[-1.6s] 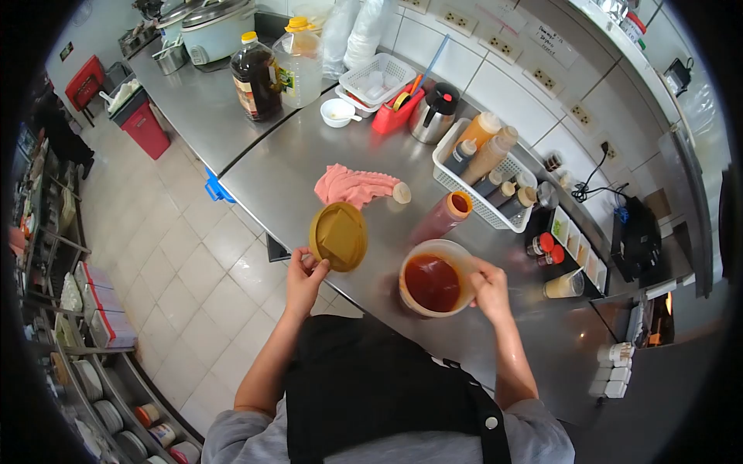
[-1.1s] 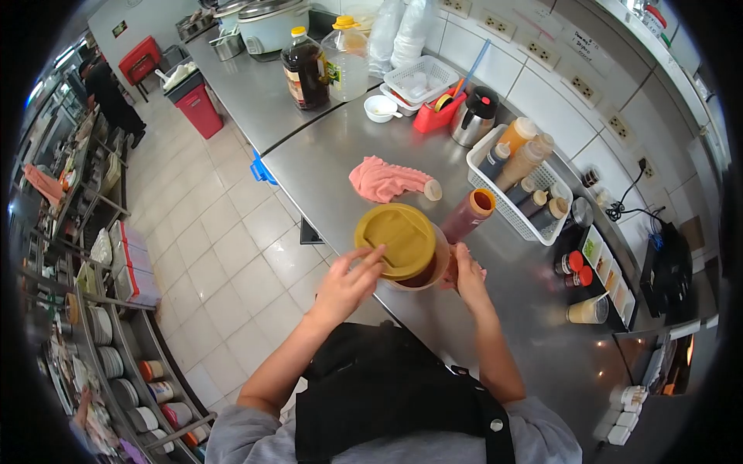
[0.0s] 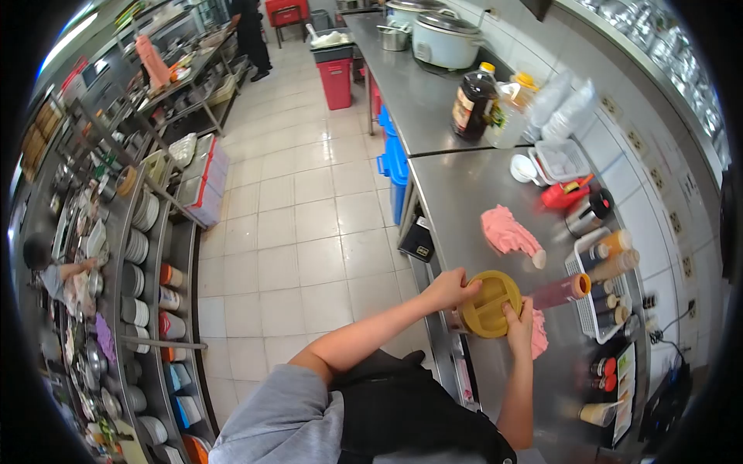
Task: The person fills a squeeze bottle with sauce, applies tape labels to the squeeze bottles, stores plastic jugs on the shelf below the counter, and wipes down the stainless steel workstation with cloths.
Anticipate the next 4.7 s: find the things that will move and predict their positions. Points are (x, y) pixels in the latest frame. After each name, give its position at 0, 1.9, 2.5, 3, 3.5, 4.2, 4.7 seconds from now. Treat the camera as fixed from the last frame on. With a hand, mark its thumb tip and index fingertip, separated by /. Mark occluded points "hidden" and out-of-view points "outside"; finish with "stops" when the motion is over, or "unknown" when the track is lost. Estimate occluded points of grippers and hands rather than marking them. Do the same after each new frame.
translucent squeeze bottle cap: (539, 259) (539, 259) (539, 259) (539, 261) (563, 254) (582, 286) (572, 282)
small pink cloth: (537, 333) (537, 333) (536, 329) (550, 353) stops
left hand: (483, 285)/(460, 288) (347, 303)/(345, 301) (505, 289)/(505, 276) (530, 270)/(547, 251) (557, 269)/(567, 251) (574, 293)/(589, 295) (582, 266)/(597, 240)
right hand: (506, 304)/(512, 300) (435, 280)/(432, 280) (531, 345)/(538, 338) (550, 312)/(584, 297) (552, 288)/(575, 286) stops

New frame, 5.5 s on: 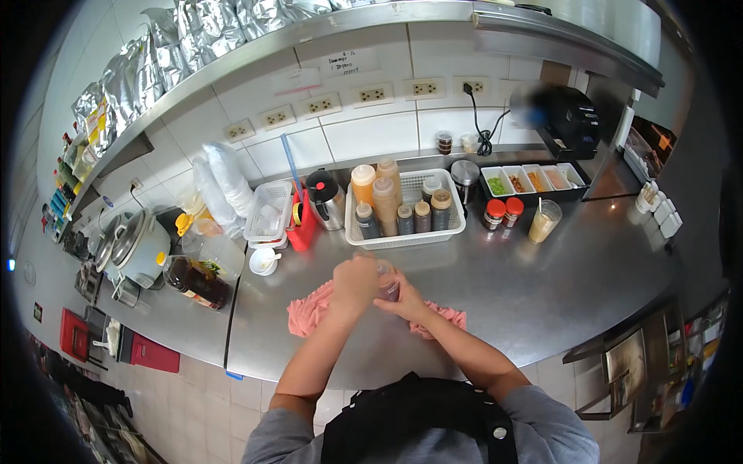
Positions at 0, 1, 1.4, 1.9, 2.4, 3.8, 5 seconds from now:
squeeze bottle of red sauce: (387, 285) (390, 290) (388, 287) (383, 282) (383, 282) (396, 238) (403, 179)
translucent squeeze bottle cap: (382, 270) (385, 270) (384, 270) (380, 271) (380, 271) (400, 207) hidden
small pink cloth: (441, 321) (441, 321) (441, 321) (453, 311) hidden (455, 312) (455, 312)
left hand: (390, 279)/(378, 265) (400, 276)/(376, 265) (396, 279)/(376, 265) (370, 313)/(359, 298) (345, 337)/(341, 327) (379, 335)/(356, 306) (368, 344)/(363, 325)
right hand: (376, 302)/(386, 269) (378, 303)/(386, 273) (379, 304)/(389, 269) (457, 323)/(444, 306) (404, 165)/(400, 163) (386, 249)/(396, 208) (399, 172)/(379, 153)

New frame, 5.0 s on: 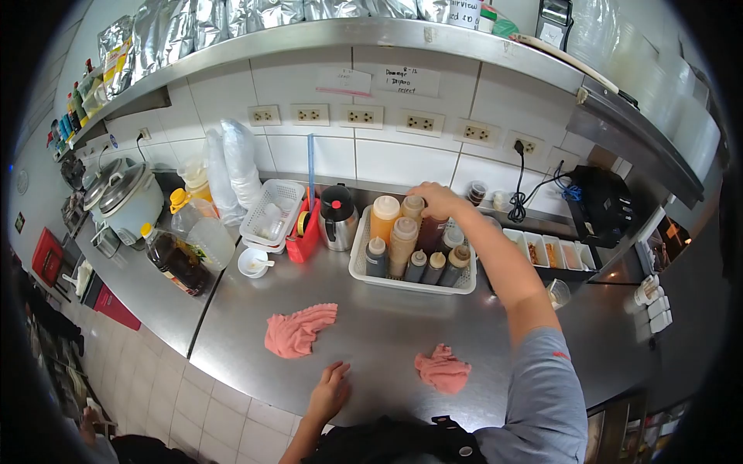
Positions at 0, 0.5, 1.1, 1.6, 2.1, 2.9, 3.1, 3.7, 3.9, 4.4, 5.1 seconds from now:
squeeze bottle of red sauce: (432, 230) (429, 245) stops
labelled squeeze bottle of pale tan sauce: (412, 209) (422, 188) (404, 293) (389, 310) (389, 309) (390, 320) (391, 320) (385, 324) (383, 321) (387, 329) (398, 328)
left hand: (347, 385)/(346, 367) (335, 390)/(334, 374) (419, 338)/(377, 284) (402, 367)/(383, 315) (392, 362)/(339, 310) (399, 370)/(348, 320) (397, 371)/(348, 321) (400, 379)/(350, 321) (389, 372)/(342, 323) (400, 382)/(358, 321) (366, 345)/(367, 328)
right hand: (425, 215)/(410, 189) (424, 178)/(432, 153) (407, 217)/(444, 236) (396, 258)/(386, 231) (381, 328)/(402, 268) (428, 312)/(436, 301) (429, 309)/(435, 303) (411, 314)/(421, 303) (417, 312)/(424, 305) (421, 307)/(420, 306) (379, 353)/(410, 288)

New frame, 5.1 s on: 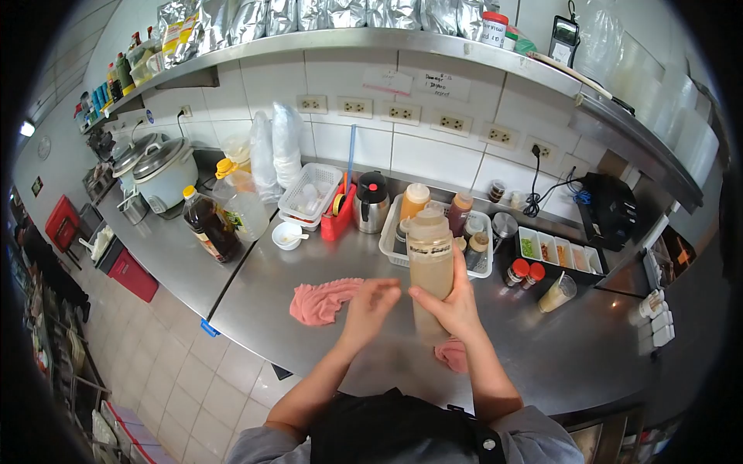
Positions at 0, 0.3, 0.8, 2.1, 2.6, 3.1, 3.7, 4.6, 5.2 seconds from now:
labelled squeeze bottle of pale tan sauce: (431, 273) (422, 276) (423, 280) (415, 273) (413, 272) (395, 278) (387, 274) (376, 305) (401, 288)
left hand: (398, 295)/(399, 282) (396, 270)/(398, 259) (397, 273)/(399, 269) (412, 298)/(409, 291) (424, 325)/(386, 272) (402, 319)/(370, 275) (385, 311)/(369, 274) (350, 332)/(391, 321) (400, 326)/(371, 285)
right hand: (414, 292)/(442, 241) (405, 299)/(440, 244) (406, 308)/(437, 249) (399, 301)/(433, 253) (395, 296)/(434, 251) (403, 283)/(412, 270) (403, 271)/(415, 270) (433, 250)/(432, 235) (410, 284)/(409, 261)

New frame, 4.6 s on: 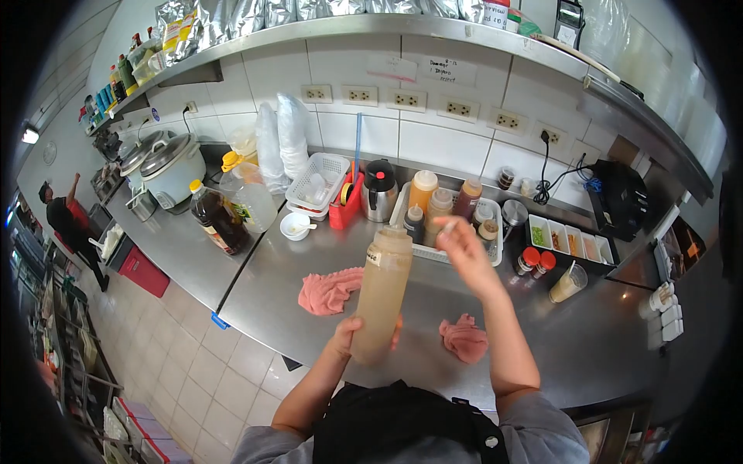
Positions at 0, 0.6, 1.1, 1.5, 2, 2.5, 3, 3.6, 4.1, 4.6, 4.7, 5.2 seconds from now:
labelled squeeze bottle of pale tan sauce: (382, 295) (407, 277) (399, 270) (397, 269) (388, 272) (389, 271) (391, 275) (385, 271) (382, 272) (387, 281) (384, 287) (408, 319)
thin strip of tape: hidden hidden (431, 255) (433, 263) (417, 248) (420, 256) (414, 253) (408, 253) (411, 254) (405, 255) (410, 249) (438, 251)
left hand: (355, 323)/(397, 311) (407, 316)/(377, 274) (413, 315)/(375, 272) (404, 309)/(366, 266) (406, 315)/(369, 273) (399, 311)/(360, 271) (403, 317)/(364, 274) (401, 313)/(361, 274) (391, 311)/(351, 272) (400, 322)/(371, 281) (394, 323)/(379, 288) (383, 357)/(404, 316)
right hand: (440, 237)/(438, 222) (416, 273)/(415, 249) (426, 256)/(439, 232) (424, 254)/(430, 250) (432, 249)/(435, 248) (412, 258)/(420, 249) (418, 256)/(421, 256) (403, 256)/(414, 252) (407, 258)/(412, 253) (415, 261)/(414, 245) (427, 256)/(427, 242) (441, 233)/(437, 220)

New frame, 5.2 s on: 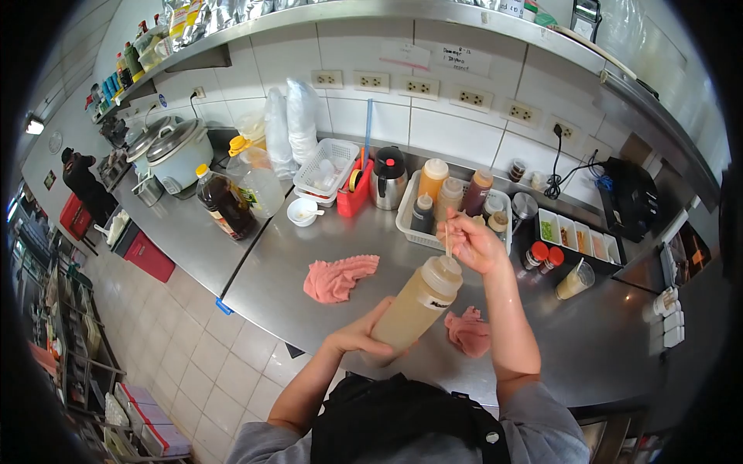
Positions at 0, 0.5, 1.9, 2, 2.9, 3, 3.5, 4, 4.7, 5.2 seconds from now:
labelled squeeze bottle of pale tan sauce: (414, 310) (399, 292) (383, 291) (387, 290) (387, 274) (386, 268) (484, 153) (463, 159) (461, 181) (461, 181)
thin strip of tape: (448, 241) (510, 214) (419, 303) (419, 303) (419, 303) (419, 303) (419, 303) (419, 303) (419, 303) (429, 314)
left hand: (388, 348)/(411, 307) (389, 327)/(382, 290) (351, 300)/(398, 303) (362, 304)/(398, 300) (392, 302)/(383, 276) (394, 297)/(381, 271) (424, 302)/(413, 267) (368, 320)/(368, 311) (391, 312)/(393, 294) (424, 318)/(425, 314)
right hand: (452, 223)/(448, 209) (513, 174)/(508, 166) (406, 259)/(393, 245) (411, 258)/(396, 245) (435, 253)/(424, 249) (436, 263)/(436, 248) (478, 146)/(521, 126) (454, 143)/(481, 137) (459, 248)/(463, 248) (437, 314)/(436, 310)

